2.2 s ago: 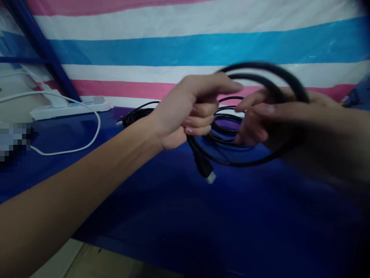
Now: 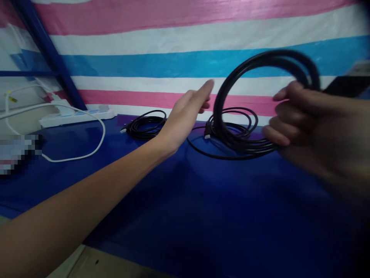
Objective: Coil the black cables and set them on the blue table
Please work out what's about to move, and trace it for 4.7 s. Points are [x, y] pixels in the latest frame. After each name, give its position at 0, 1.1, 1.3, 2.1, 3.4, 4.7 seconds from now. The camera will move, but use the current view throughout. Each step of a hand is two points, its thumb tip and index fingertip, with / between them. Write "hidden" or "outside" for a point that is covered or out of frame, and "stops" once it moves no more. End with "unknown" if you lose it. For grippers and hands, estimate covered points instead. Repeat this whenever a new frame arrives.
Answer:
black HDMI cable: [265, 103] [228, 138] [229, 135] [234, 141] [231, 145] [232, 157]
left hand: [210, 91]/[205, 107] [197, 100]/[196, 96] [183, 93]/[177, 96] [256, 116]/[244, 119] [235, 88]/[223, 106] [235, 168]/[240, 165]
right hand: [279, 89]/[281, 101] [227, 131]/[241, 143] [232, 123]/[240, 130] [238, 139]/[232, 140] [236, 134]/[240, 134] [232, 154]/[233, 155]

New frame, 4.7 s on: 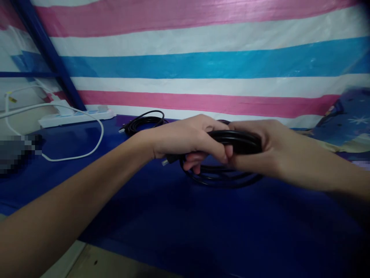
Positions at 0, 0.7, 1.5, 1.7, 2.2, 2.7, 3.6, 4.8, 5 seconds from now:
black HDMI cable: [224, 154] [198, 147] [145, 124] [145, 126] [146, 125] [146, 126] [140, 124] stops
black HDMI cable: [225, 133] [225, 133] [225, 133] [225, 133] [225, 133] [225, 133] hidden [216, 115] [215, 121]
left hand: [228, 165]/[234, 163] [219, 141]/[224, 143] [158, 117]/[156, 114] [157, 130]/[153, 130] [158, 113]/[156, 108] [140, 121]/[143, 120] [192, 138]/[195, 141] [197, 120]/[191, 135] [188, 107]/[186, 110]

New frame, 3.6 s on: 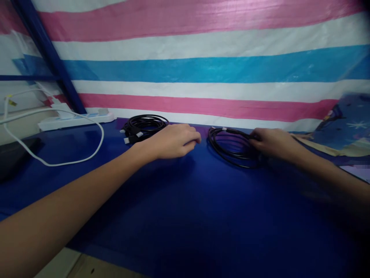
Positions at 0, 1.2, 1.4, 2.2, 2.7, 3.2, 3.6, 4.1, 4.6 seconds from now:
black HDMI cable: hidden [216, 122] [215, 127] [218, 126] [213, 142] [208, 137] [230, 135] [222, 139] [243, 127]
left hand: [195, 143]/[197, 146] [199, 124]/[193, 139] [191, 112]/[188, 114] [225, 150]/[223, 143] [237, 136]/[216, 142] [218, 120]/[204, 131] [225, 119]/[231, 135] [260, 132]/[204, 143] [207, 104]/[198, 113]

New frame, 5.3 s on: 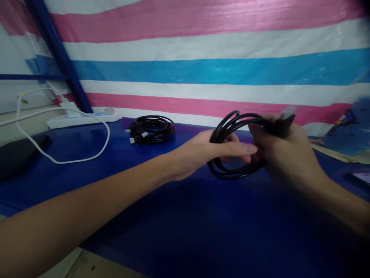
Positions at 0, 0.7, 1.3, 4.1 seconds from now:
black HDMI cable: [238, 145] [226, 150] [278, 112] [148, 125]
left hand: [259, 141]/[244, 152] [257, 155]/[218, 160] [220, 129]/[220, 137] [162, 129]/[154, 132]

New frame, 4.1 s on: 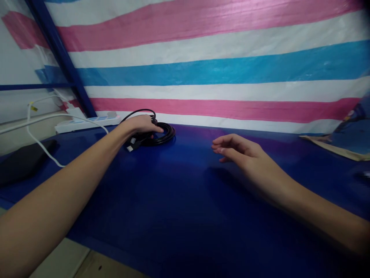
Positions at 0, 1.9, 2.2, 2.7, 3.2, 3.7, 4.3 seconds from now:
black HDMI cable: [147, 127] [155, 129] [156, 127] stops
left hand: [161, 131]/[155, 134] [172, 115]/[169, 115] [175, 129]/[172, 123] [165, 108]/[165, 105] [250, 200]/[254, 178] [247, 192]/[246, 169] [247, 191]/[247, 170]
right hand: [217, 147]/[214, 147] [218, 149]/[213, 152] [217, 150]/[213, 152] [216, 150]/[212, 151] [212, 183]/[195, 186] [208, 183]/[187, 182] [207, 181]/[187, 177]

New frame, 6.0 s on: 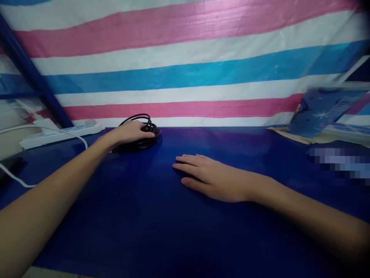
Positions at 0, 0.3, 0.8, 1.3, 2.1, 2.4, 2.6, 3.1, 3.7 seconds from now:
black HDMI cable: [139, 130] [138, 131] [125, 112] [94, 72] [193, 135] [199, 141] [200, 155] [198, 163] [185, 133]
left hand: [158, 134]/[150, 136] [157, 138]/[148, 133] [142, 107]/[138, 114] [98, 57]/[112, 70] [183, 121]/[176, 131] [176, 124]/[170, 112] [186, 120]/[190, 99] [198, 146]/[214, 120] [175, 106]/[175, 89]

